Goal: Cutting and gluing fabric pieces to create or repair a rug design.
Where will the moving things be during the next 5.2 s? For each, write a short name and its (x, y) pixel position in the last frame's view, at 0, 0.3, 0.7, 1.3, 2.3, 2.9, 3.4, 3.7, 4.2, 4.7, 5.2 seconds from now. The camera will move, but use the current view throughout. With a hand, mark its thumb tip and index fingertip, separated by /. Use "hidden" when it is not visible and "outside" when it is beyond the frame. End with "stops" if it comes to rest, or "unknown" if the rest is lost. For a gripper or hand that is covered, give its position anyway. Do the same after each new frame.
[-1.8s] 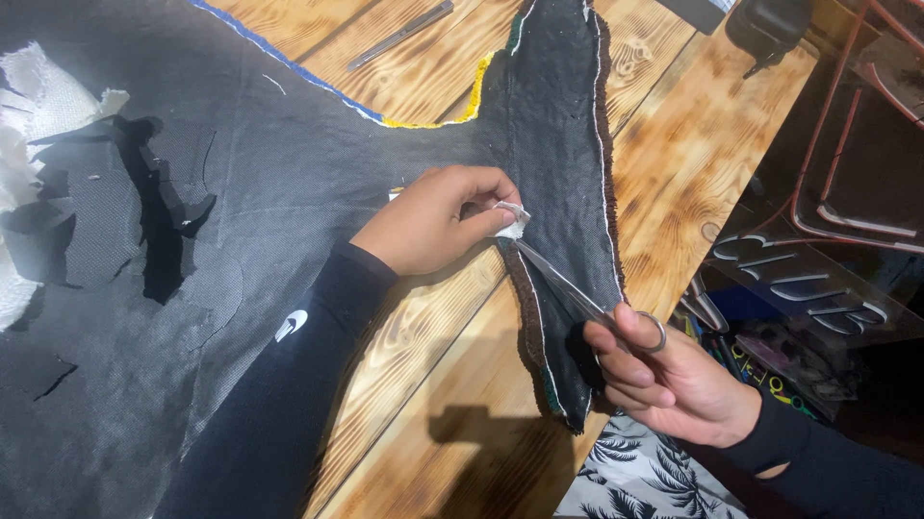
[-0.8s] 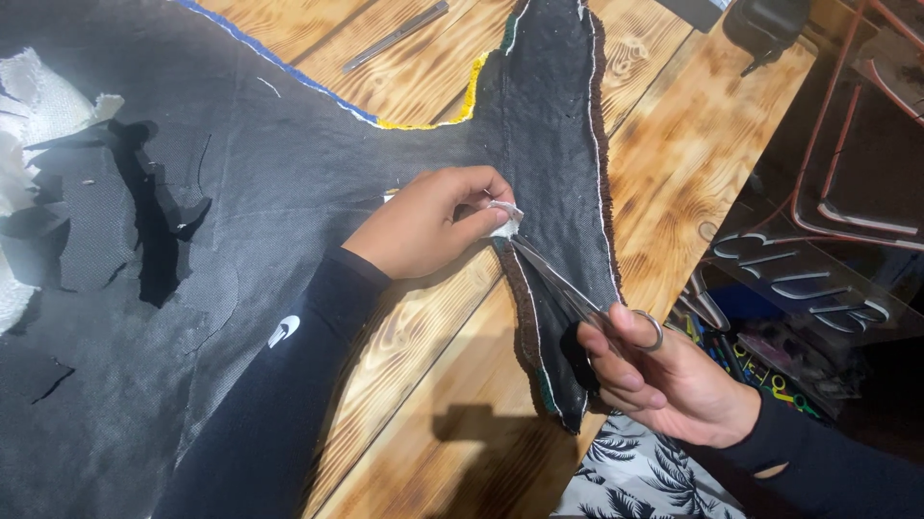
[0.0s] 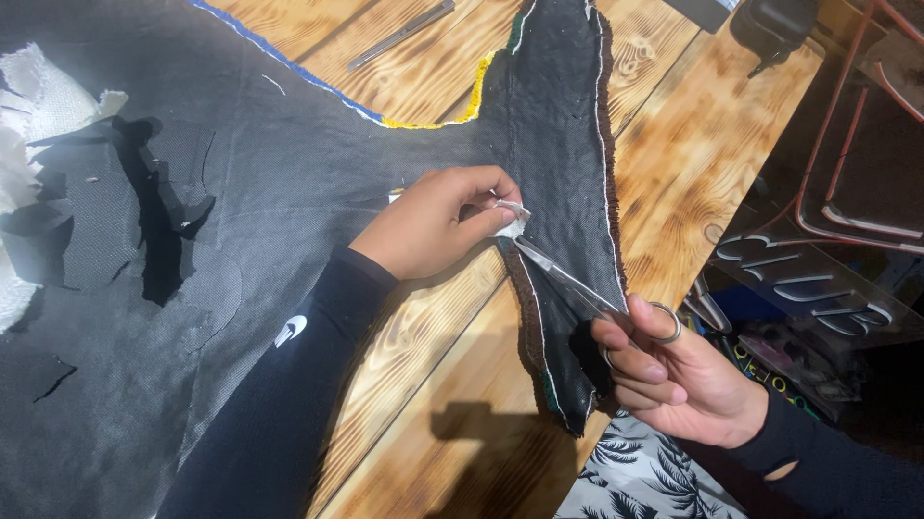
white backing cloth strip: (513, 221) (513, 221) (514, 221) (501, 237) (525, 216) stops
left hand: (514, 215)/(512, 210) (515, 214)/(513, 209) (517, 213)/(515, 208) (499, 249)/(512, 218) (511, 215)/(508, 208) stops
right hand: (642, 294)/(627, 344) (640, 294)/(625, 340) (633, 301)/(622, 342) (640, 293)/(622, 343) (645, 285)/(630, 334) (629, 299)/(623, 338) (643, 281)/(628, 330) (647, 280)/(630, 327) (637, 282)/(621, 331) (630, 281)/(613, 334) (648, 277)/(631, 334)

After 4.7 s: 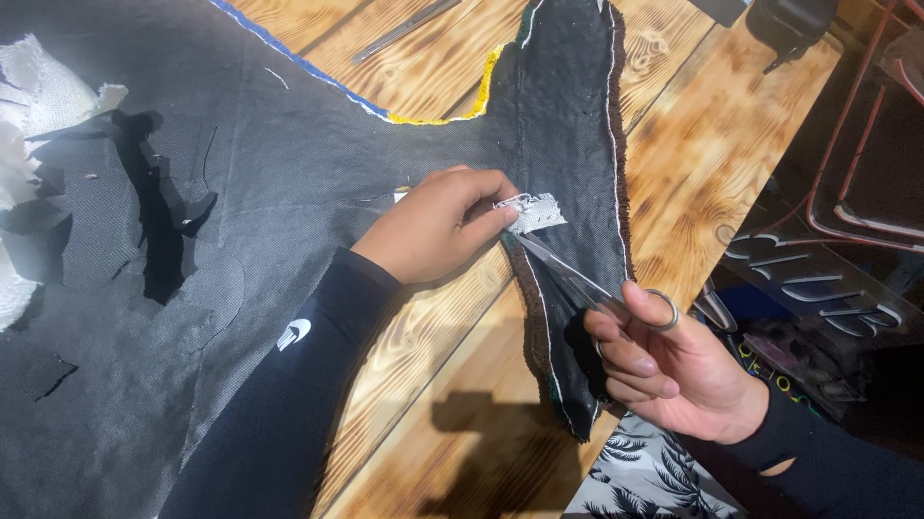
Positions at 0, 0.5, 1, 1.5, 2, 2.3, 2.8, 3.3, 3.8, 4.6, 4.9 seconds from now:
right hand: (635, 282)/(617, 336) (654, 279)/(635, 336) (650, 273)/(628, 324) (657, 276)/(637, 327) (656, 277)/(639, 331) (658, 277)/(641, 324) (644, 284)/(631, 332) (635, 291)/(619, 337) (645, 292)/(628, 338) (617, 300)/(610, 342) (632, 298)/(614, 346)

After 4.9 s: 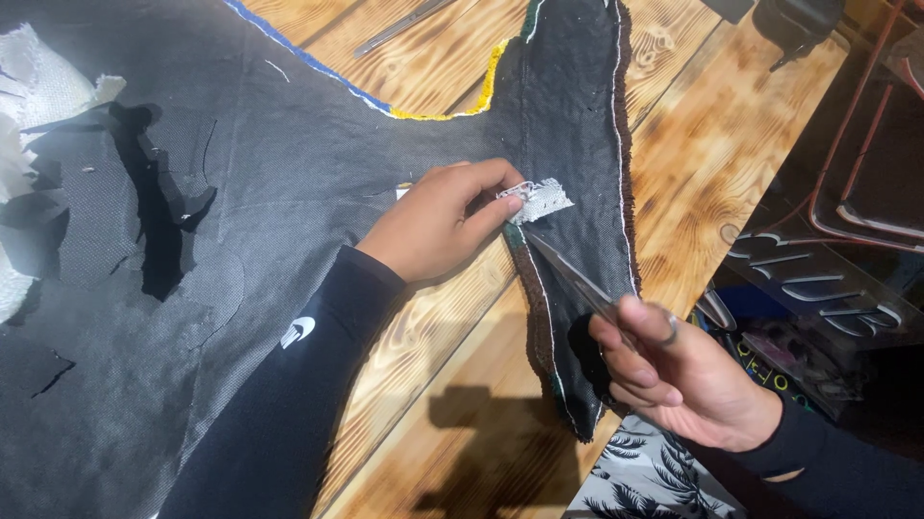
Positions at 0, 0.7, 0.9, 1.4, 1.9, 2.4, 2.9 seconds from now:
right hand: (636, 298)/(617, 345) (619, 297)/(604, 346) (611, 300)/(598, 341) (627, 295)/(604, 344) (620, 298)/(602, 344) (604, 306)/(610, 350) (622, 299)/(602, 344)

